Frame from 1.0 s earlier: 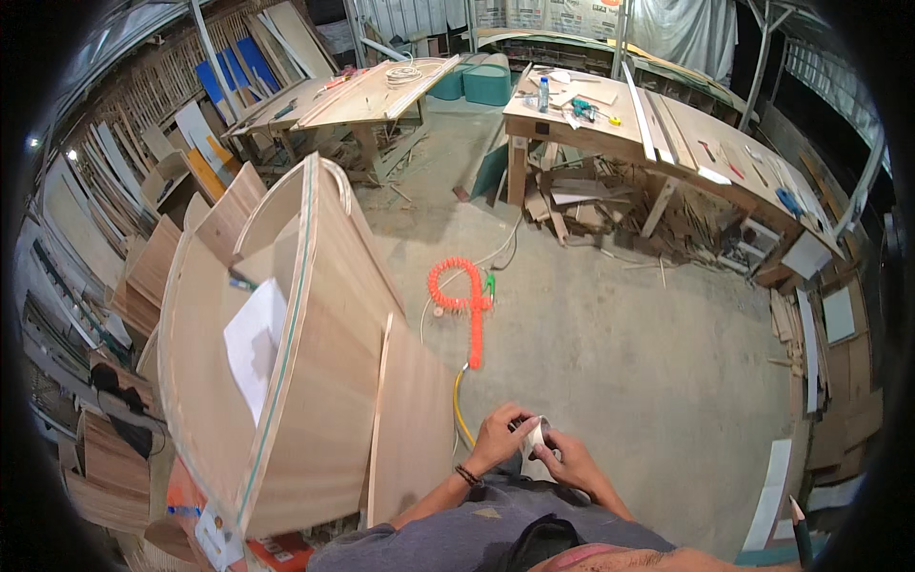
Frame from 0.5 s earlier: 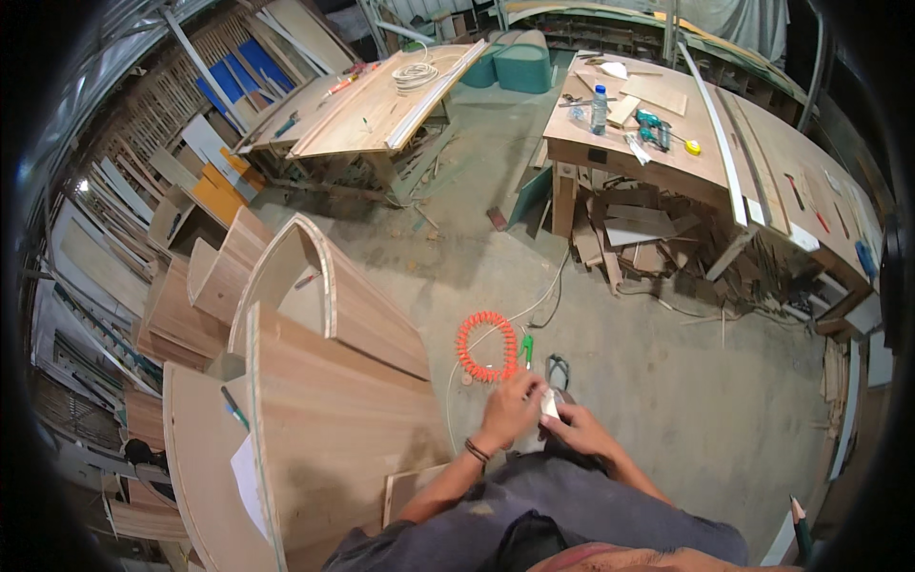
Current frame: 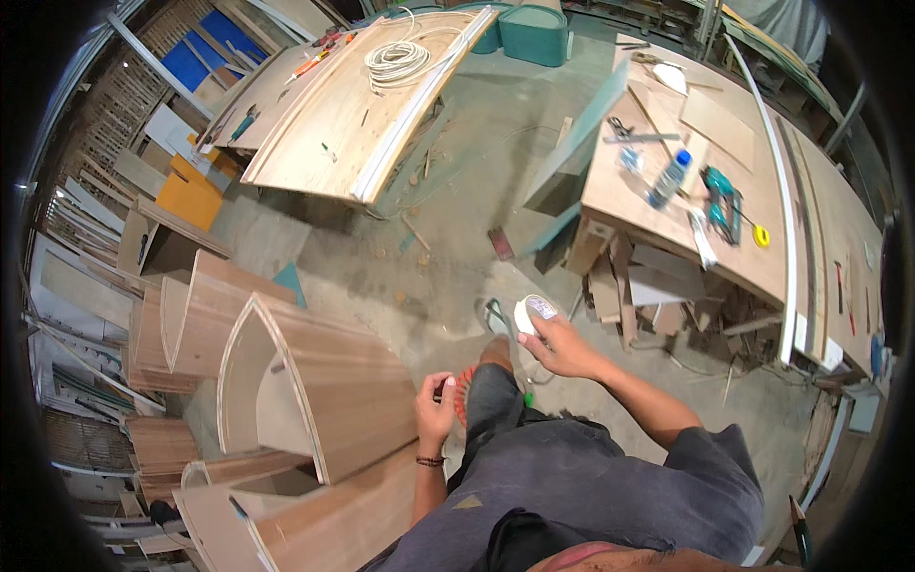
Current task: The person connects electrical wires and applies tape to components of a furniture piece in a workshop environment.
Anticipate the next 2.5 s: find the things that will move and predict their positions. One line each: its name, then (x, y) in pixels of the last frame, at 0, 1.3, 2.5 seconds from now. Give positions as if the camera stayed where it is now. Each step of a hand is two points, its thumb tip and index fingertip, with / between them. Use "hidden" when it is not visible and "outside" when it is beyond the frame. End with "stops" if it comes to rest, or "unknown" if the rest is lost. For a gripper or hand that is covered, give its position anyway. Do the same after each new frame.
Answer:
roll of white masking tape: (533, 313) outside outside
left hand: (453, 378)/(452, 376) (492, 15)/(492, 17) outside/(429, 1)
right hand: (523, 339)/(534, 336) outside outside

